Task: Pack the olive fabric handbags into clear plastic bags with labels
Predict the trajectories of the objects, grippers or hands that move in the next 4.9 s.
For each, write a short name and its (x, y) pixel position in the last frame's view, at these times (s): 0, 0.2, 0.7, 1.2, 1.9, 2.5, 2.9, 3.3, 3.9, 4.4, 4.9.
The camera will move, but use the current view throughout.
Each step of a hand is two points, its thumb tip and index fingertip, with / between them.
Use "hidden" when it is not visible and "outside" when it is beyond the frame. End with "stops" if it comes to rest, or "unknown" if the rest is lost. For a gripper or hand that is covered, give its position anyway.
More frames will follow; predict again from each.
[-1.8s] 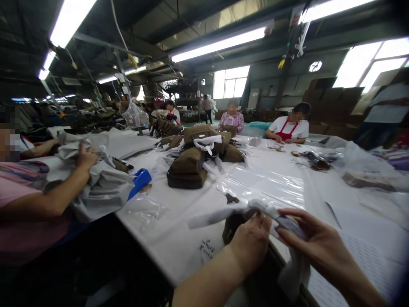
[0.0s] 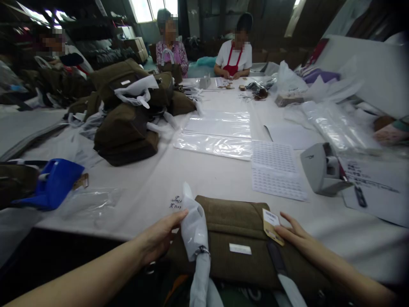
olive fabric handbag: (233, 243) (230, 210) (226, 212) (223, 199) (223, 203) (220, 201) (222, 204) (221, 202) (226, 191) (233, 191) (250, 183)
left hand: (187, 212)/(194, 216) (192, 201)/(193, 189) (193, 219)/(185, 201) unknown
right hand: (278, 224)/(277, 215) (267, 201)/(267, 189) (251, 211)/(257, 195) (217, 219)/(214, 204) (206, 214)/(206, 215) (244, 216)/(235, 207) (264, 256)/(269, 250) (276, 214)/(277, 215) (235, 193)/(251, 171) (274, 193)/(284, 184) (375, 192)/(380, 194)

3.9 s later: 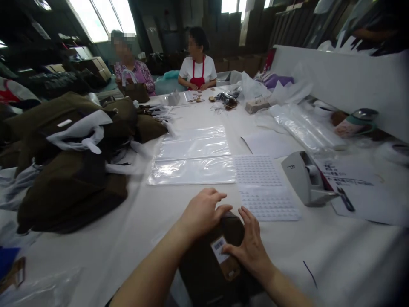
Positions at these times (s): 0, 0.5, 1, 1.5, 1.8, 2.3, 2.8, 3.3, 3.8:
olive fabric handbag: (214, 260) (223, 251) (240, 223) (235, 224) (226, 254) (222, 254) (222, 255) stops
black thread snips: (346, 200) (346, 200) (346, 200) (392, 206) (310, 229) (257, 214) (251, 214) (247, 215) (244, 216)
left hand: (226, 210)/(228, 202) (235, 204)/(233, 211) (232, 207)/(229, 215) (233, 203)/(233, 207) (233, 207)/(239, 205) (235, 211)/(233, 215) (232, 208)/(238, 208) (230, 211)/(233, 214) (227, 213)/(235, 212)
right hand: (226, 242)/(239, 212) (270, 237)/(277, 224) (357, 197)/(361, 197) (380, 202)/(376, 200) (322, 226)/(302, 219) (257, 215)/(250, 214) (252, 213)/(246, 215) (250, 213)/(245, 217) (248, 213)/(243, 215)

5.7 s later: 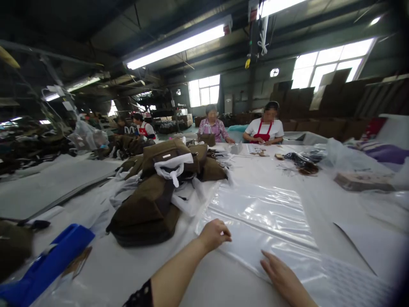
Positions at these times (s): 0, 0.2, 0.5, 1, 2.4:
clear plastic bag: (256, 247) (252, 244) (253, 241) (256, 233) outside
left hand: (229, 245)/(228, 240) (234, 232)/(231, 230) (234, 228)/(235, 218) (235, 245)/(225, 241) outside

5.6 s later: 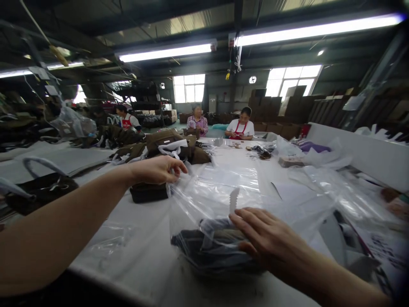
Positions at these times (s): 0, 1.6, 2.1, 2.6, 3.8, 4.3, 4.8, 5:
olive fabric handbag: (217, 246) (227, 225) (228, 231) (228, 228) (223, 229) (221, 243) (229, 218) (229, 218)
clear plastic bag: (224, 222) (238, 208) (233, 215) (230, 213) (225, 252) (221, 260) (232, 220) (232, 220)
left hand: (179, 181)/(186, 176) (175, 176)/(177, 178) (164, 169)/(162, 168) (180, 184)/(182, 181) (184, 237)/(184, 249) unknown

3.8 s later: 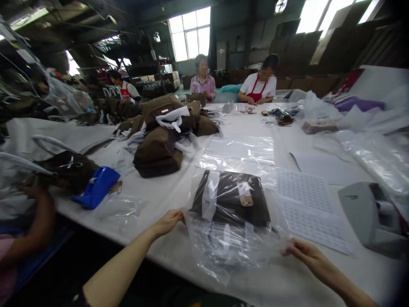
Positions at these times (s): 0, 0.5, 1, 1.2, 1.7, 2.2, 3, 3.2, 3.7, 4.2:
olive fabric handbag: (229, 203) (226, 216) (235, 193) (235, 193) (235, 193) (235, 193) (235, 193) (235, 193) (235, 193) (232, 211)
clear plastic bag: (230, 223) (226, 230) (238, 195) (238, 195) (238, 195) (238, 195) (238, 195) (238, 195) (238, 195) (226, 223)
small sticker label: hidden hidden hidden hidden hidden hidden (297, 199) (300, 199) (308, 198) (232, 179)
right hand: (287, 245)/(284, 254) (300, 290)/(294, 284) (321, 221)/(319, 219) (320, 222)/(315, 221) (315, 213)/(311, 212) (301, 199)/(299, 197) (298, 201)/(296, 201) (299, 199)/(297, 203) (315, 197)/(310, 202) (230, 178)/(235, 185)

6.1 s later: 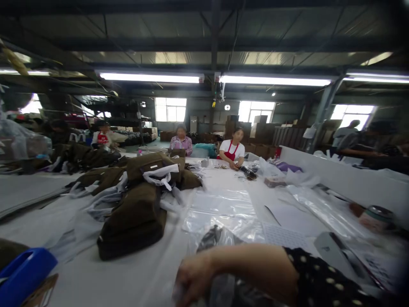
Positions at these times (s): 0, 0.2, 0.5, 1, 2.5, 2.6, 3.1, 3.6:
olive fabric handbag: (220, 256) (223, 270) (227, 281) (233, 282) (229, 238) (229, 217) (236, 265) (236, 265)
clear plastic bag: (217, 264) (235, 243) (231, 256) (237, 256) (229, 216) (234, 214) outside outside
right hand: outside/(189, 300) (253, 192)/(251, 199) (293, 252)/(294, 254) (315, 230)/(321, 231) (287, 177)/(286, 182) (305, 206)/(302, 212) outside outside

